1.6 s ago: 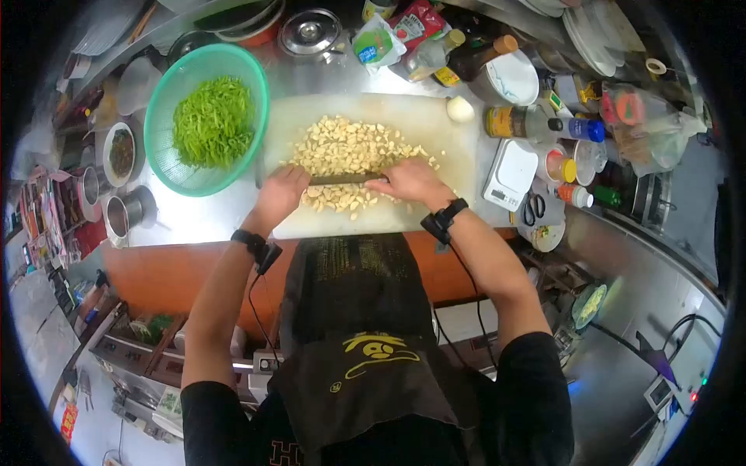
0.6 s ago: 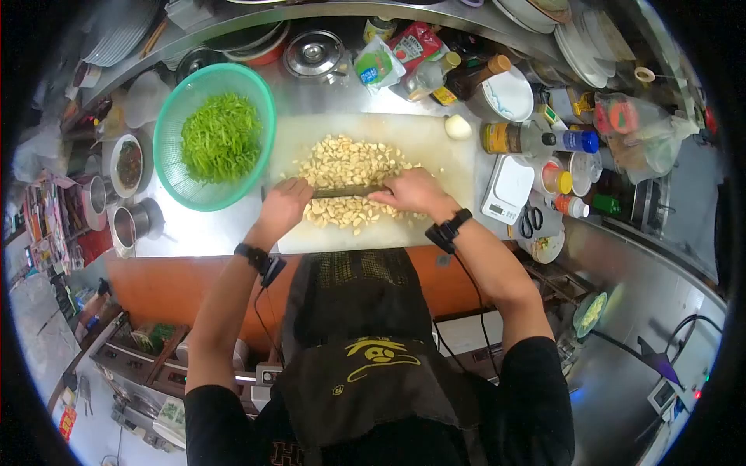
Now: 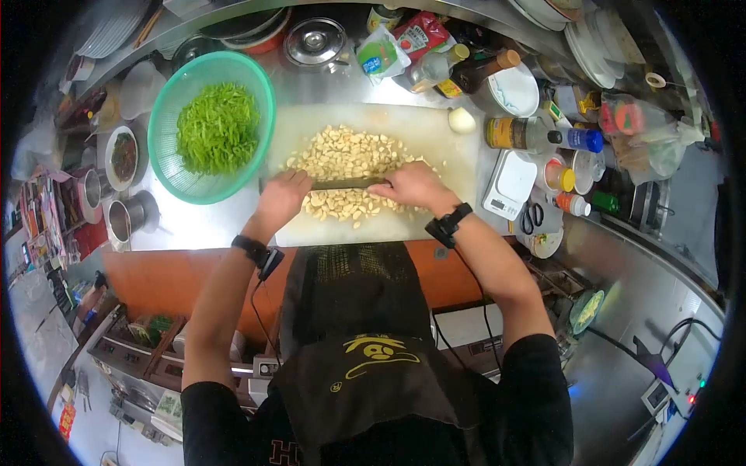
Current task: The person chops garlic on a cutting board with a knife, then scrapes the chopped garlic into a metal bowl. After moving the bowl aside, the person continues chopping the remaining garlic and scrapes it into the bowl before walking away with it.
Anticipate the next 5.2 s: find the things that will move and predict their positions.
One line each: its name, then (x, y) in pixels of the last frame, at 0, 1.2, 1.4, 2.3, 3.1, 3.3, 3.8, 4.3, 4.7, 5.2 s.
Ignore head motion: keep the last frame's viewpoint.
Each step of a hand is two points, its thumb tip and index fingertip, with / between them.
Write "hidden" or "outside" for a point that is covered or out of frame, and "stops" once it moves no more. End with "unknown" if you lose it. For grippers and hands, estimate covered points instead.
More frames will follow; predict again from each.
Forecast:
cleaver knife: (349, 183) (351, 170) (348, 170) (350, 155) (357, 145) (359, 137) (360, 131) (362, 124) (365, 131) (361, 135)
left hand: (300, 190)/(304, 186) (298, 174)/(301, 171) (299, 175)/(302, 172) (301, 162)/(301, 158) (307, 149)/(308, 145) (307, 142)/(311, 137) (312, 138)/(312, 133) (314, 129)/(315, 124) (315, 140)/(319, 136) (310, 144)/(313, 139)
right hand: (372, 191)/(398, 188) (369, 178)/(396, 178) (371, 176)/(399, 177) (372, 161)/(398, 161) (379, 151)/(401, 150) (380, 143)/(402, 144) (381, 138)/(403, 139) (384, 127)/(406, 130) (386, 137)/(405, 138) (382, 142)/(406, 143)

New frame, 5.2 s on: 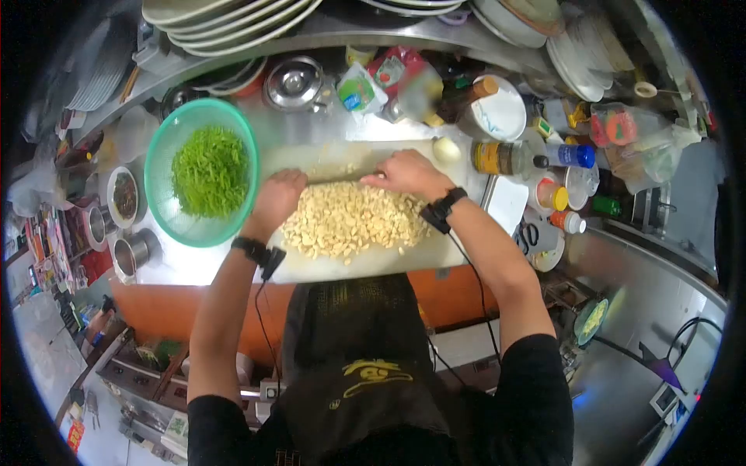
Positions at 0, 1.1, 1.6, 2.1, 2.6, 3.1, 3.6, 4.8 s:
cleaver knife: (344, 177) (343, 181) (341, 189) (338, 194) (335, 203) (336, 268) (339, 271) (333, 259)
left hand: (296, 188)/(299, 184) (293, 190)/(296, 188) (297, 200)/(296, 197) (291, 204)/(293, 200) (288, 213)/(292, 209) (292, 275)/(295, 270) (298, 271)/(301, 266) (291, 256)/(293, 254)
right hand: (364, 184)/(389, 181) (362, 187)/(388, 182) (362, 195)/(384, 187) (357, 199)/(386, 195) (357, 208)/(385, 202) (356, 276)/(378, 269) (355, 286)/(378, 283) (351, 272)/(374, 269)

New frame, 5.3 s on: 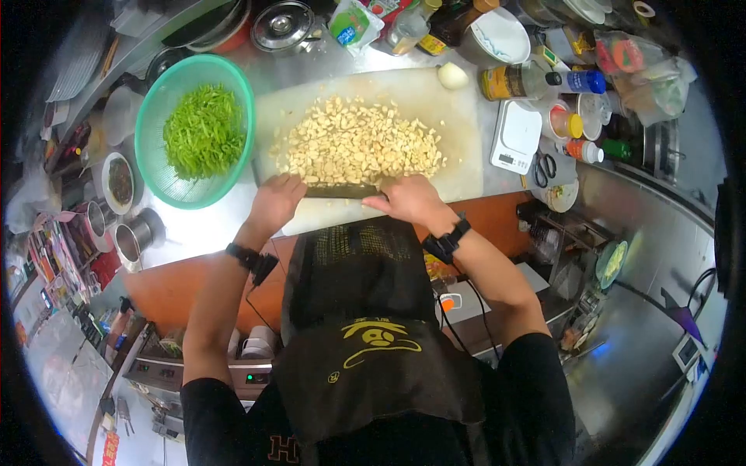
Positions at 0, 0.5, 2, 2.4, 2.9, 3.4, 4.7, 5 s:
cleaver knife: (344, 191) (344, 186) (347, 195) (344, 191) (337, 174) (335, 168) (349, 157) (349, 165)
left hand: (296, 195)/(299, 192) (296, 193)/(299, 189) (299, 203)/(300, 198) (294, 197)/(297, 194) (289, 184)/(291, 181) (285, 176)/(289, 173) (300, 168)/(303, 166) (300, 180)/(303, 177)
right hand: (365, 202)/(391, 198) (366, 195)/(391, 190) (369, 205)/(392, 199) (365, 201)/(393, 195) (359, 180)/(386, 174) (356, 173)/(384, 169) (371, 163)/(397, 157) (373, 170)/(400, 162)

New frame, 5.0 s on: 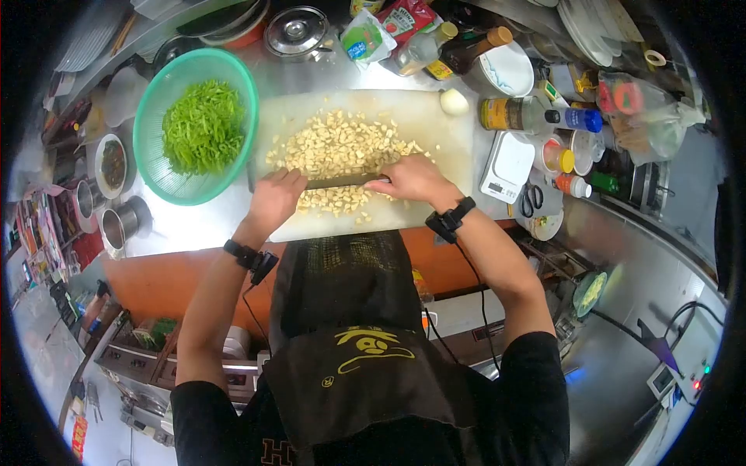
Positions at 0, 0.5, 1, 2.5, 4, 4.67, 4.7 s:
cleaver knife: (344, 181) (345, 174) (348, 163) (363, 191) (376, 179) (375, 172) (374, 171)
left hand: (294, 190)/(297, 187) (297, 188)/(300, 186) (302, 175)/(303, 174) (316, 202)/(320, 197) (327, 190)/(329, 189) (326, 182)/(331, 179) (326, 181)/(330, 178)
right hand: (367, 188)/(393, 183) (366, 180)/(392, 172) (371, 166)/(398, 161) (386, 197)/(409, 191) (399, 185)/(421, 176) (397, 177)/(419, 170) (397, 176)/(418, 170)

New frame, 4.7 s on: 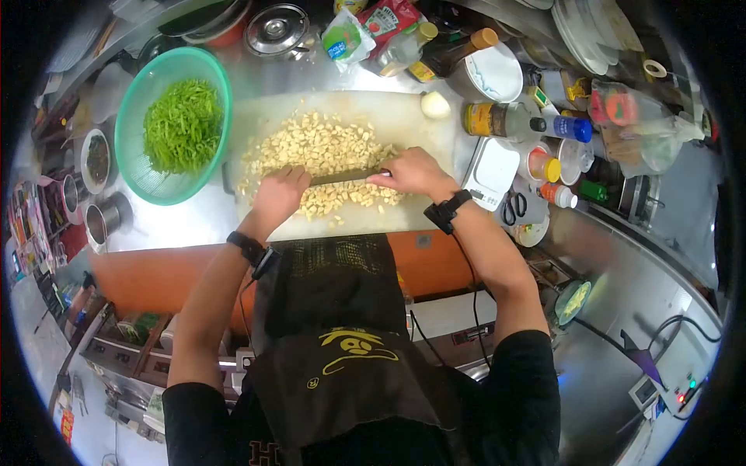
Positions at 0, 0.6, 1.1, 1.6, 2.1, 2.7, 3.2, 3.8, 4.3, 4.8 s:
cleaver knife: (347, 176) (350, 182) (353, 194) (354, 206) (350, 207) (351, 212) (347, 169) (369, 181) (367, 187) (344, 200)
left hand: (298, 185)/(302, 182) (299, 192)/(302, 191) (303, 203)/(305, 201) (303, 215)/(309, 210) (302, 214)/(305, 211) (303, 222)/(306, 219) (296, 204)/(290, 172) (348, 205)/(333, 162) (344, 196)/(333, 154) (387, 259)/(402, 213)
right hand: (370, 181)/(394, 175) (374, 190)/(398, 181) (378, 202)/(403, 195) (375, 215)/(398, 207) (372, 217)/(397, 211) (370, 220)/(392, 213) (390, 193)/(405, 228) (404, 209)/(397, 248) (406, 216)/(400, 256) (386, 250)/(402, 248)

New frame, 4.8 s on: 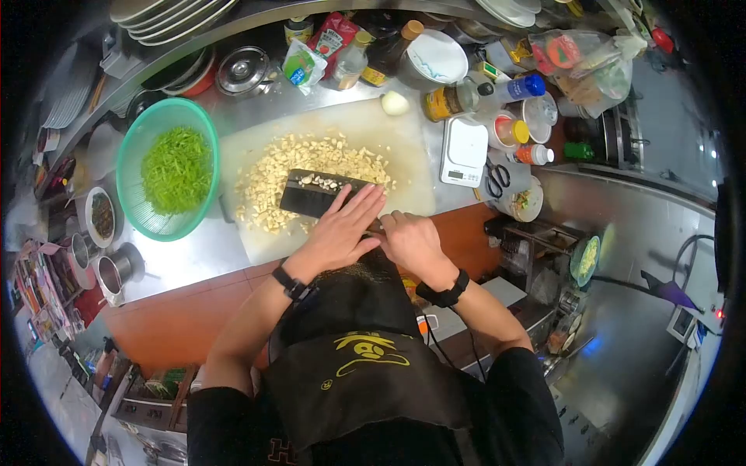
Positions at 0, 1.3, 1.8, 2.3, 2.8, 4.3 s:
cleaver knife: (329, 198) (333, 215) (338, 212) (302, 251) (321, 219) (342, 164)
pile of chopped garlic: (310, 172) (318, 175) (322, 176) (321, 177) (321, 177) (322, 188)
left hand: (378, 241)/(381, 195) (291, 199)/(262, 179) (271, 169)/(258, 142) (226, 189)/(233, 170) (235, 204)/(234, 189) (280, 168)/(272, 144)
right hand: (377, 235)/(391, 229) (357, 260)/(362, 273) (364, 259)/(373, 275) (337, 263)/(355, 264) (359, 231)/(375, 229) (373, 195)/(388, 195)

